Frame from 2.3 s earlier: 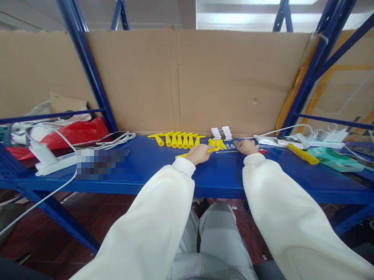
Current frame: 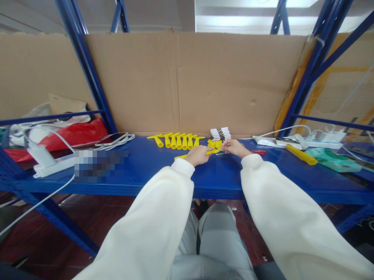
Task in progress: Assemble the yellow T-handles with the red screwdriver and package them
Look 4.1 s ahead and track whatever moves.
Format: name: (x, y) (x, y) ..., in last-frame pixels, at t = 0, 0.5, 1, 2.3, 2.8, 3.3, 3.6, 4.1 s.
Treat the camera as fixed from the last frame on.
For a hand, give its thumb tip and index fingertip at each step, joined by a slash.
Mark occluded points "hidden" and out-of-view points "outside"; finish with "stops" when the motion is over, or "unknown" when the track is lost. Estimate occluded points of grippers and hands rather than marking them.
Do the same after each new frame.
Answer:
yellow T-handle: (207, 152) (205, 145) (202, 151) (201, 149) (200, 149) (194, 148) stops
small silver screw: (223, 147) (220, 142) (215, 144) (214, 145) hidden hidden hidden hidden
left hand: (210, 154)/(214, 149) (207, 146)/(210, 143) (212, 147)/(211, 147) (210, 146)/(208, 146) (211, 147)/(208, 145) (200, 148)/(200, 146) stops
right hand: (217, 150)/(223, 147) (216, 143)/(221, 142) (212, 143)/(217, 143) (210, 144)/(216, 142) (210, 144)/(216, 145) (239, 146)/(239, 147) (252, 151)/(249, 150) (243, 156)/(241, 155)

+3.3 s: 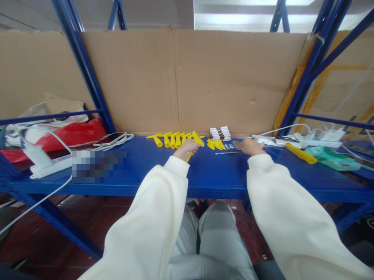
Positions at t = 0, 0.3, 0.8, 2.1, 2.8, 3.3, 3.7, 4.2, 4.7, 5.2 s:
red screwdriver: (240, 152) (242, 152) (236, 153) (232, 151) (232, 152) (232, 150) (232, 150) (230, 152) stops
right hand: (239, 145)/(239, 146) (251, 150)/(249, 150) (243, 156)/(240, 154) (238, 154)/(234, 154) (238, 154)/(235, 154) (239, 152)/(235, 151) (235, 152)/(234, 152) (234, 157)/(235, 153) (229, 158)/(235, 155) (230, 158)/(235, 156)

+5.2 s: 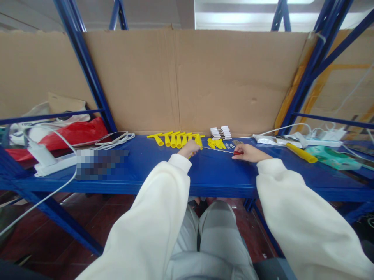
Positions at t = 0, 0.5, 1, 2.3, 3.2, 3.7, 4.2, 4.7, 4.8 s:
left hand: (199, 149)/(200, 148) (201, 145)/(201, 148) (203, 141)/(203, 146) stops

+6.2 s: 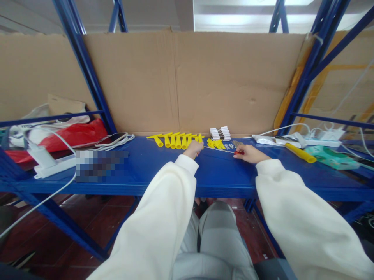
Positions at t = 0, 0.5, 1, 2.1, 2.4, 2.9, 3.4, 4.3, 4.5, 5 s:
yellow T-handle: (199, 145) (199, 145) (199, 145) (200, 145) (200, 144) (207, 147) (210, 148) (205, 151) stops
left hand: (203, 143)/(203, 148) (203, 142)/(203, 148) (203, 143)/(203, 148) (204, 143)/(202, 147) (204, 143)/(202, 148) (208, 149)/(204, 148) (207, 152)/(210, 144) stops
right hand: (233, 155)/(237, 155) (232, 156)/(236, 155) (233, 156)/(238, 155) (236, 155)/(239, 153) (235, 156)/(237, 154) (237, 156)/(235, 154) (237, 152)/(233, 151) (231, 146)/(229, 147) (231, 146)/(230, 147) (228, 148)/(230, 147)

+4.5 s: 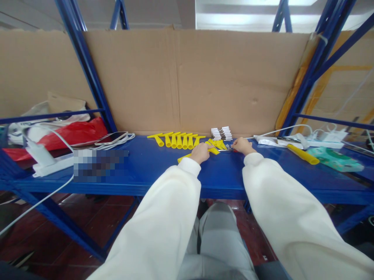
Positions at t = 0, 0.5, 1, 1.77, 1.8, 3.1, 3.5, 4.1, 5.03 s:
yellow T-handle: (206, 151) (206, 151) (207, 151) (207, 151) (207, 151) (211, 147) stops
left hand: (207, 152)/(212, 147) (209, 151)/(213, 146) (209, 151)/(213, 145) (209, 150)/(213, 146) (209, 150)/(213, 146) (207, 150)/(216, 143) (206, 151)/(218, 144) stops
right hand: (232, 146)/(231, 147) (229, 148)/(231, 147) (219, 143)/(219, 145) (215, 149)/(214, 151) (215, 149)/(214, 151) (218, 145)/(218, 140) (226, 142)/(224, 138) (235, 146)/(232, 147) (232, 148)/(232, 148)

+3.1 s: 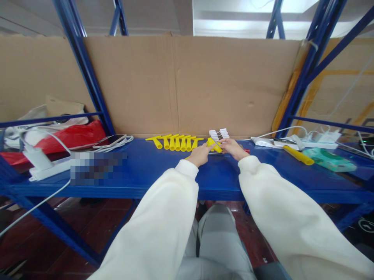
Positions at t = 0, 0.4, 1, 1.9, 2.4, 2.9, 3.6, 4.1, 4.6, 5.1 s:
yellow T-handle: (209, 149) (210, 149) (210, 147) (211, 148) (210, 148) (206, 150) (206, 157) (206, 157) (207, 156) (204, 152)
left hand: (205, 152)/(214, 145) (205, 153)/(217, 146) (208, 151)/(217, 143) (209, 152)/(219, 144) (209, 151)/(218, 143) (211, 148)/(214, 133) (214, 153)/(213, 141) (214, 154)/(214, 142) (216, 152)/(215, 140) (210, 147)/(208, 136)
right hand: (217, 147)/(217, 142) (224, 144)/(222, 140) (233, 148)/(230, 149) (230, 150)/(231, 150) (230, 150)/(230, 151) (225, 141)/(222, 142) (217, 143)/(218, 145) (216, 143)/(218, 144) (215, 141)/(216, 143) (221, 146)/(222, 145)

